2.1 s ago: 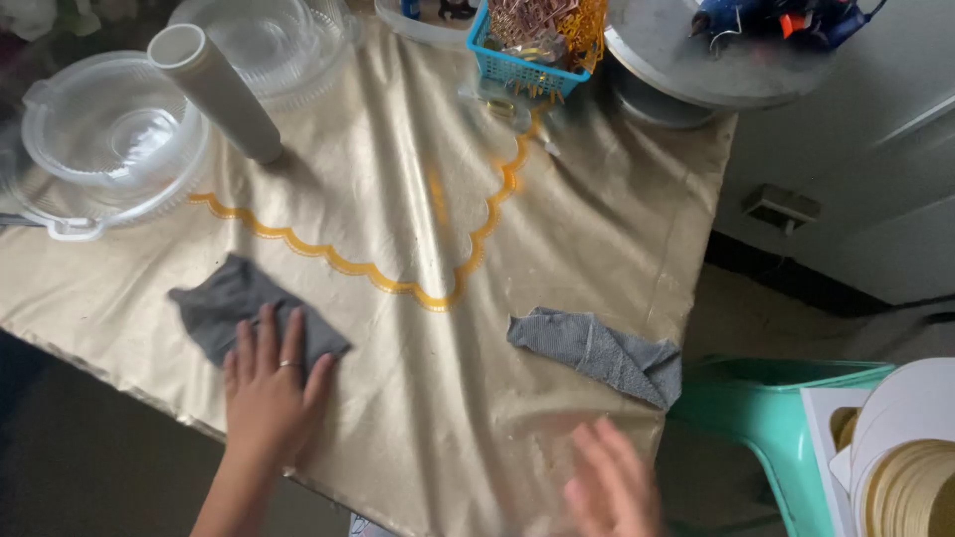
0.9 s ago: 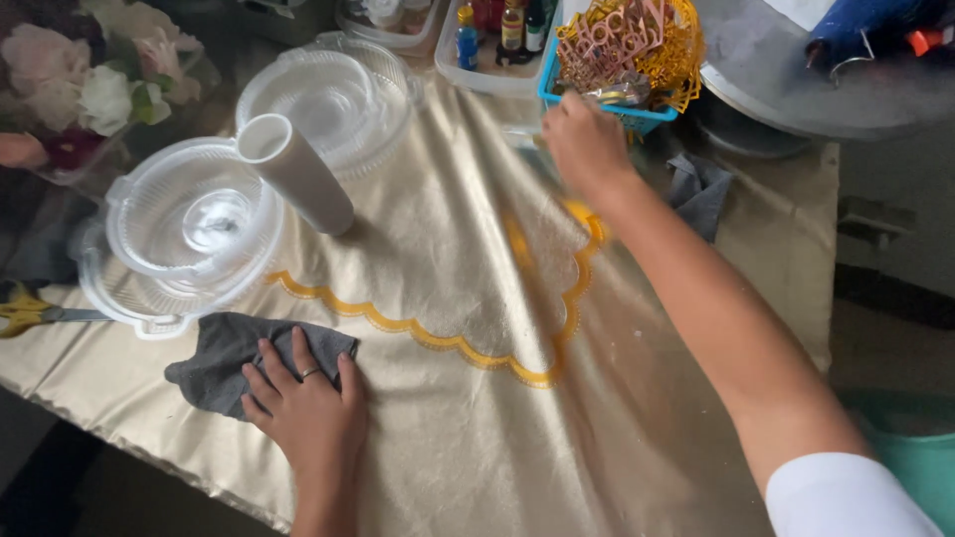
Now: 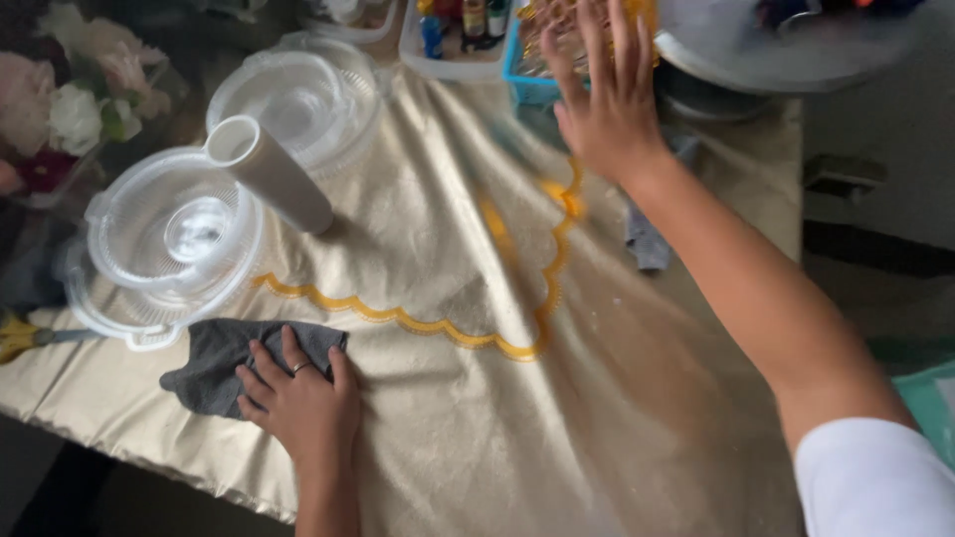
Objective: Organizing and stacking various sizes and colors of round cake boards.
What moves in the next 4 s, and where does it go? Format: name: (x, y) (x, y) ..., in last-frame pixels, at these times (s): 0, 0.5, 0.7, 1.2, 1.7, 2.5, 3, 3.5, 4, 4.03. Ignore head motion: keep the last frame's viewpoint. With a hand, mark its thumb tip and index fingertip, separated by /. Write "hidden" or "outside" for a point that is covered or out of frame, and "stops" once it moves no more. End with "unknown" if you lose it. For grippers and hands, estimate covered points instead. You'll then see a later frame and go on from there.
left hand: (337, 351)/(283, 332) (320, 328)/(268, 309) (306, 327)/(244, 307) (646, 468)/(662, 430) outside outside outside (855, 496)/(814, 426) outside/(567, 526) outside/(560, 532)
right hand: (560, 104)/(552, 42) outside outside outside outside outside outside outside outside outside

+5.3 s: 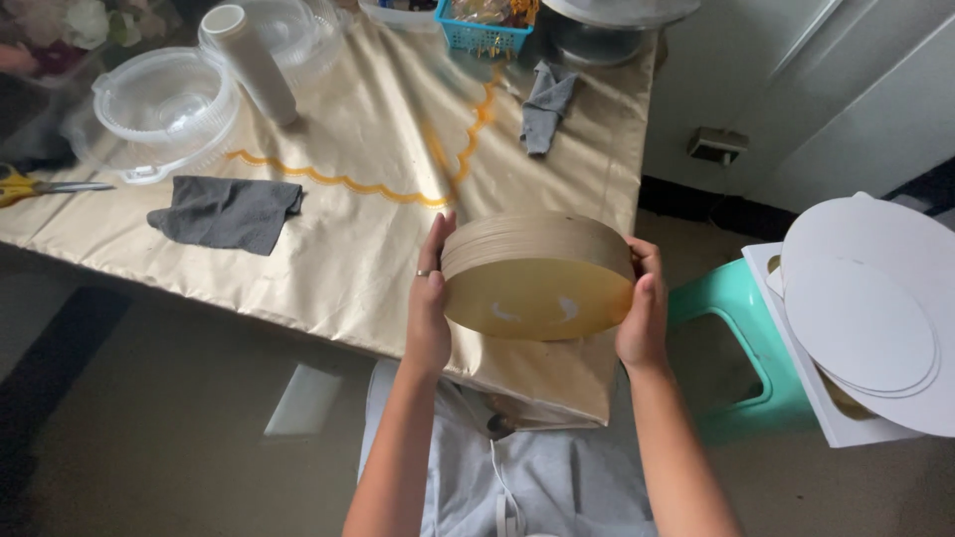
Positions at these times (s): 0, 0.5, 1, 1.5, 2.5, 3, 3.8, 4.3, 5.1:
stack of gold round cake boards: (537, 277) (583, 283) (706, 306) (853, 450) (795, 407) (757, 380) (580, 283) (556, 289) (556, 278)
small white round cake board: hidden hidden hidden (844, 409) (771, 370) (720, 356) (589, 236) hidden hidden
left hand: (435, 275)/(441, 217) (416, 311)/(381, 272) (493, 353)/(452, 301) (637, 350)/(629, 283) (430, 338)/(410, 300) (405, 345)/(365, 306) (472, 301)/(480, 252) (448, 267)/(470, 232) (507, 279)/(480, 243)
right hand: (659, 278)/(621, 241) (709, 294)/(667, 257) (741, 313)/(695, 283) (813, 382)/(797, 392) (763, 363)/(737, 357) (731, 353)/(706, 353) (704, 313)/(688, 273) (677, 294)/(656, 247) (674, 263)/(646, 259)

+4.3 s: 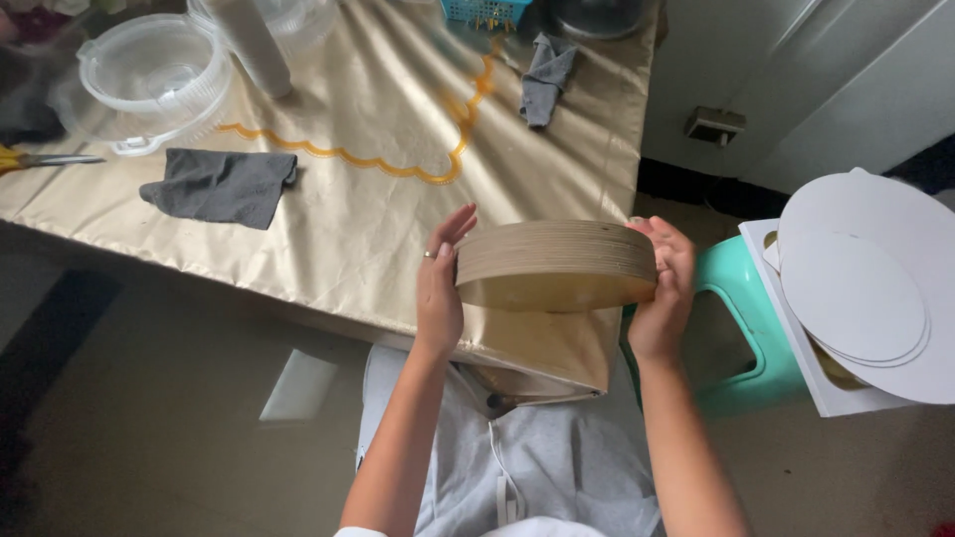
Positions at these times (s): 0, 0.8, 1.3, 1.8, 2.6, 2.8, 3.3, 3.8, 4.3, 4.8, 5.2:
small white round cake board: hidden hidden (813, 255) (853, 306) stops
left hand: (446, 245)/(467, 210) (506, 258)/(478, 222) (487, 260)/(463, 225) (489, 264)/(461, 228) (511, 265)/(482, 217) (506, 268)/(486, 211) (444, 237)/(475, 201) (463, 248)/(476, 202) (460, 255)/(466, 192) (468, 261)/(465, 192) (518, 300)/(495, 225)
right hand: (677, 270)/(656, 225) (673, 242)/(644, 238) (894, 307)/(890, 297) (923, 356)/outside (629, 298)/(643, 233) (626, 292)/(647, 234) (634, 281)/(647, 223) (658, 283)/(653, 226) (685, 286)/(651, 224) (668, 280)/(646, 223) (667, 282)/(648, 221)

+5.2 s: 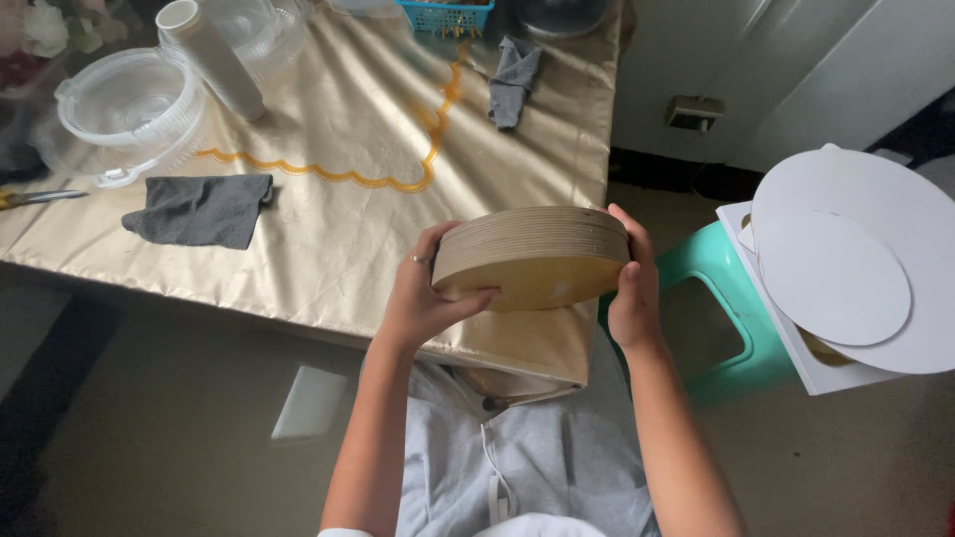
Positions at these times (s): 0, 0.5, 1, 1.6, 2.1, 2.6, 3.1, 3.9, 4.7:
stack of gold round cake boards: (530, 260) (527, 251) (525, 256) (534, 266) (535, 255) (537, 256) (539, 256) (533, 262) (547, 229)
left hand: (493, 296)/(466, 225) (491, 284)/(456, 210) (479, 282)/(427, 197) (419, 238)/(433, 194) (424, 219)/(449, 185) (427, 224)/(464, 243) (426, 231)/(458, 231) (435, 234)/(463, 248) (501, 289)/(478, 244)
right hand: (634, 267)/(616, 209) (630, 258)/(610, 209) (632, 273)/(616, 204) (671, 235)/(618, 184) (671, 224)/(609, 181) (680, 233)/(618, 238) (687, 264)/(621, 222) (613, 272)/(607, 238) (638, 214)/(625, 211)

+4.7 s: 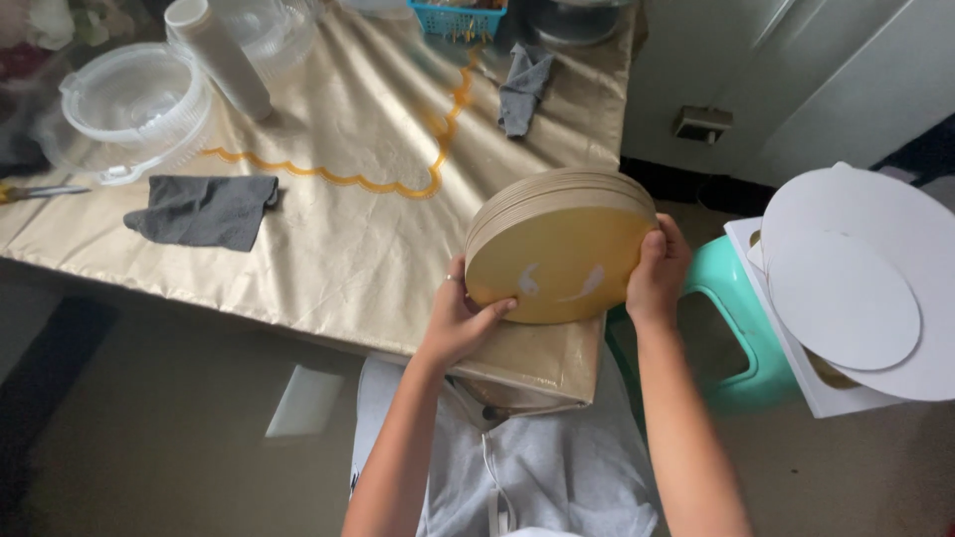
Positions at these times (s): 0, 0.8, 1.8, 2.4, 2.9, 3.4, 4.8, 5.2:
stack of gold round cake boards: (561, 248) (337, 316) (293, 306) stops
small white round cake board: (843, 298) (843, 298) (843, 298) (821, 300) (816, 297) (793, 300) (548, 312) (548, 312)
left hand: (512, 305)/(489, 259) (297, 353)/(303, 353) (268, 415)/(286, 413) (477, 407)/(489, 416) (489, 406)/(499, 412) (493, 405)/(502, 408) (496, 410)/(503, 413) (499, 412)/(506, 415)
right hand: (651, 234)/(637, 229) (386, 245)/(417, 268) (744, 351)/(734, 348) (790, 332)/(759, 322) (777, 335)/(759, 329) (781, 343)/(767, 341) (791, 312)/(762, 317) (786, 336)/(771, 342)

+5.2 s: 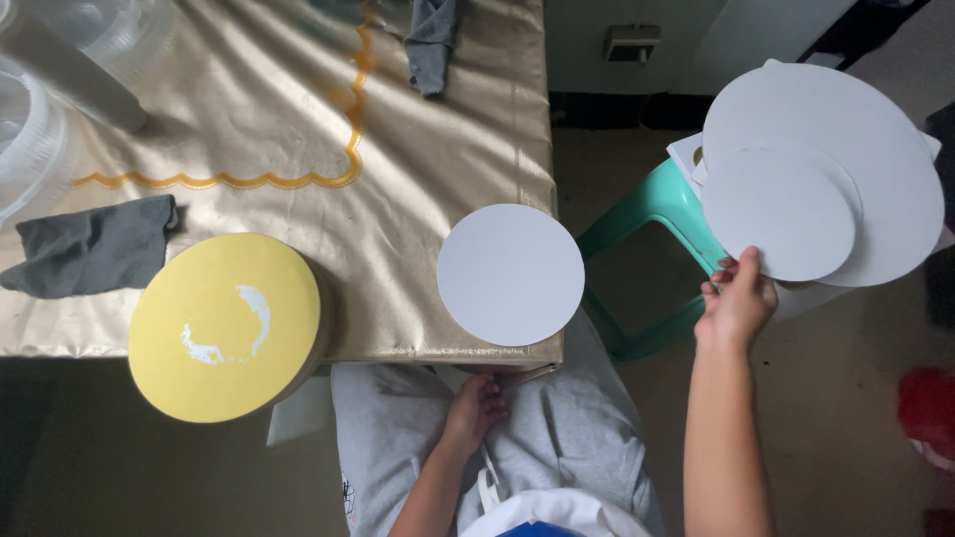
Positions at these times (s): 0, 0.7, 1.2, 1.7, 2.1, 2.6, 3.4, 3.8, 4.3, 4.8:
small white round cake board: (510, 274) (510, 274) (510, 274) (510, 274) (510, 274) (510, 274) (504, 287) (481, 270) (470, 281) (471, 279)
small white round cake board: (777, 213) (528, 269) (524, 271) (524, 271) (524, 271) (524, 271) (510, 276) (488, 264) (478, 275) (481, 272)
small white round cake board: (789, 206) (789, 206) (789, 206) (778, 223) (715, 268) (560, 250) (501, 281) (477, 281) (464, 292) (464, 290)
left hand: (483, 377)/(490, 379) (483, 377)/(489, 378) (484, 377)/(490, 377) (485, 376)/(491, 378) (486, 375)/(493, 379) (525, 433)/(537, 412) (425, 294)/(418, 277) (408, 302)/(378, 260) (388, 319)/(371, 287) (386, 320)/(360, 290)
right hand: (750, 250)/(736, 259) (562, 321)/(572, 345) (753, 230)/(699, 247) (765, 242)/(723, 255) (710, 303)/(707, 301) (576, 286)/(604, 269) (563, 291)/(575, 255) (544, 289)/(565, 255) (545, 278)/(552, 246) (544, 274)/(550, 234)

